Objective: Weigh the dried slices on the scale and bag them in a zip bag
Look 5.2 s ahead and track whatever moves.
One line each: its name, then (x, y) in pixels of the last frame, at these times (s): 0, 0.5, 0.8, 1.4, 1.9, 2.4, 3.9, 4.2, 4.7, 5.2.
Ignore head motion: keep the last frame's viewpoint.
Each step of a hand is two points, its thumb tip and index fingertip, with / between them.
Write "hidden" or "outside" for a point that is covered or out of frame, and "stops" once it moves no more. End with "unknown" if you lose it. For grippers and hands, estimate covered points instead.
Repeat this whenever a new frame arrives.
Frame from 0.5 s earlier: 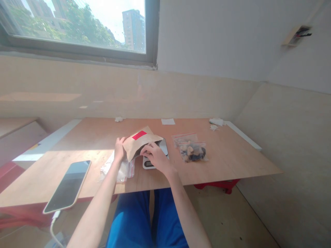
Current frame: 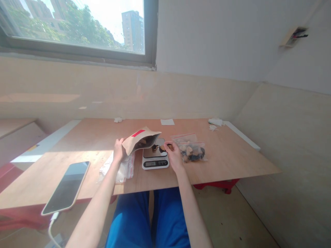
kraft paper pouch with red label: (140, 139) (139, 138) (139, 138) (140, 139) (140, 141) (141, 142) (139, 134) stops
dark and tan dried slices: (167, 147) (162, 148) (158, 149) (158, 149) hidden hidden hidden hidden hidden hidden
right hand: (165, 144)/(165, 144) (160, 144)/(160, 143) (165, 141)/(161, 142) (160, 138)/(153, 136) unknown

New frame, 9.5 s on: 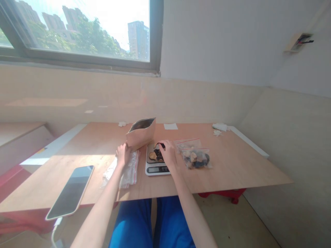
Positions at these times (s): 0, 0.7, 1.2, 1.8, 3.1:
right hand: (160, 144)/(157, 144) (159, 141)/(157, 139) (161, 141)/(159, 140) (162, 132)/(157, 131) (142, 132)/(140, 135)

